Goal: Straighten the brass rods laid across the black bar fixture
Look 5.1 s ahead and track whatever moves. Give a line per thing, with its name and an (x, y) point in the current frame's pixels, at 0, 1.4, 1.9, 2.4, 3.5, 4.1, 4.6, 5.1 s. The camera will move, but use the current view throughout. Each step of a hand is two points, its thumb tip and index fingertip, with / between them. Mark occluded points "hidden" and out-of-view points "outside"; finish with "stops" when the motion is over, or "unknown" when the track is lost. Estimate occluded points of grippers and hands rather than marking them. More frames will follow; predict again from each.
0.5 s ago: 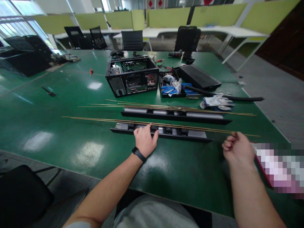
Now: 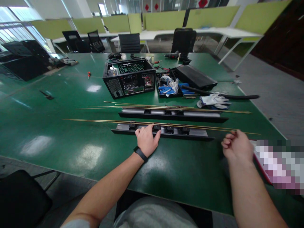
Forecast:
long thin brass rod: (161, 125) (161, 123) (166, 124) (170, 125) (173, 125) (165, 124) (162, 123) (162, 123)
right hand: (233, 131)/(234, 132) (226, 125)/(225, 126) (226, 127)/(226, 128) (232, 129)/(234, 130) (237, 131)/(239, 130) (225, 125)/(226, 128) (220, 124)/(221, 128) (219, 124)/(220, 128)

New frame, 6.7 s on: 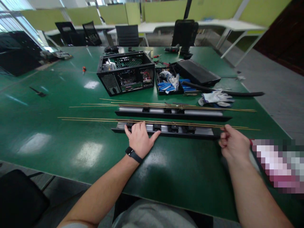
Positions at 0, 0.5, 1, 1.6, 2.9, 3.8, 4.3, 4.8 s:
long thin brass rod: (161, 123) (160, 124) (160, 123) (160, 123) (160, 123) (162, 124) (172, 124) hidden
left hand: (158, 130)/(147, 123) (160, 135)/(150, 126) (169, 143)/(165, 129) (166, 141)/(159, 127) (184, 149)/(182, 130) (176, 140)/(179, 130) (172, 138)/(178, 130) (164, 137)/(175, 130)
right hand: (223, 124)/(224, 129) (223, 124)/(224, 129) (224, 123)/(224, 128) (224, 124)/(224, 128) (226, 123)/(226, 129) (230, 124)/(231, 129) (238, 127)/(238, 129) unknown

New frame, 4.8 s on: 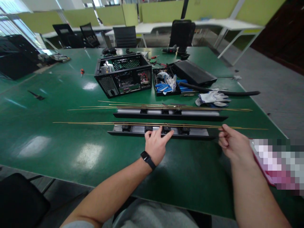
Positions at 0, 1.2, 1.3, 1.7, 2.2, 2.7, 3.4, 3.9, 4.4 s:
long thin brass rod: hidden (161, 126) (160, 125) (152, 125) (145, 126) (139, 124) (148, 125) (140, 125) (155, 125)

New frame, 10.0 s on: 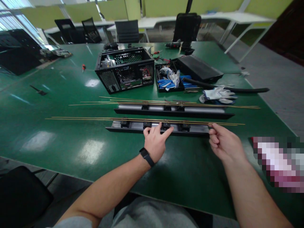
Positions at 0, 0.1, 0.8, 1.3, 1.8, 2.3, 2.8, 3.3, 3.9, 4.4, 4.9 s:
long thin brass rod: (146, 120) (145, 120) (138, 120) (138, 120) (138, 121) (139, 121) (144, 120) (160, 121) (139, 120) (151, 121) (144, 120)
left hand: (161, 136)/(172, 128) (161, 136)/(172, 128) (161, 136)/(172, 128) (162, 136)/(173, 128) (163, 137)/(173, 128) (166, 136)/(173, 128) stops
right hand: (211, 122)/(210, 125) (207, 121)/(208, 125) (199, 121)/(199, 125) (201, 121)/(200, 125) (201, 122)/(201, 125) (203, 122)/(201, 125) (212, 123)/(211, 126) (234, 126)/(236, 127) (210, 121)/(209, 125) (232, 126)/(233, 127) (215, 122)/(215, 125)

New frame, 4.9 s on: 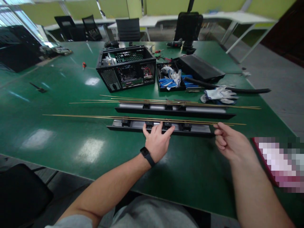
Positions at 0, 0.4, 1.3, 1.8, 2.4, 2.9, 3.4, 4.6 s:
long thin brass rod: (144, 119) (136, 119) (151, 120) (139, 120) (130, 119) (129, 120) (144, 119) (131, 119)
right hand: (217, 122)/(216, 125) (207, 121)/(208, 125) (233, 127)/(234, 127) (202, 123)/(201, 125) (196, 122)/(195, 124) (196, 122)/(195, 124) (226, 125)/(229, 125) (199, 120)/(199, 124)

